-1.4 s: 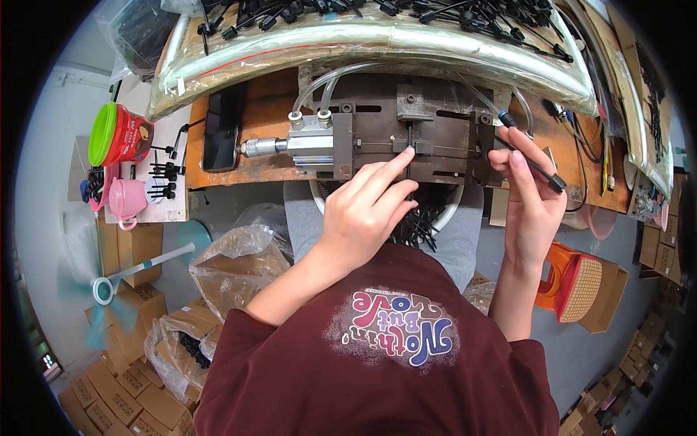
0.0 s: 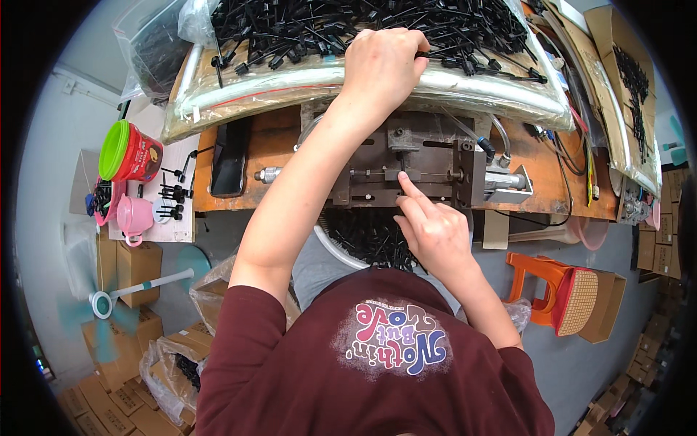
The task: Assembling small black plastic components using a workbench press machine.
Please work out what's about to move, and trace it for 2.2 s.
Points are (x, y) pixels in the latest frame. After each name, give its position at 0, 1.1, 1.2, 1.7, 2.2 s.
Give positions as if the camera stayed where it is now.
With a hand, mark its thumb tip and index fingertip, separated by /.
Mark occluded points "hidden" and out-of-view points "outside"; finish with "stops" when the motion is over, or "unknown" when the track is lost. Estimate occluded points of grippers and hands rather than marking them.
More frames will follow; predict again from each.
black plastic stem component: (423, 54) (403, 165) (402, 166) hidden hidden
black plastic stem component: hidden (476, 93) (464, 103) (403, 169) (402, 166)
left hand: (422, 59)/(419, 45) (399, 221)/(402, 207) (398, 222)/(401, 207) (392, 70)/(377, 53) (396, 80)/(384, 66)
right hand: (402, 221)/(405, 208) (463, 99)/(478, 88) (455, 130)/(466, 115) (409, 222)/(411, 210) (404, 208)/(411, 191)

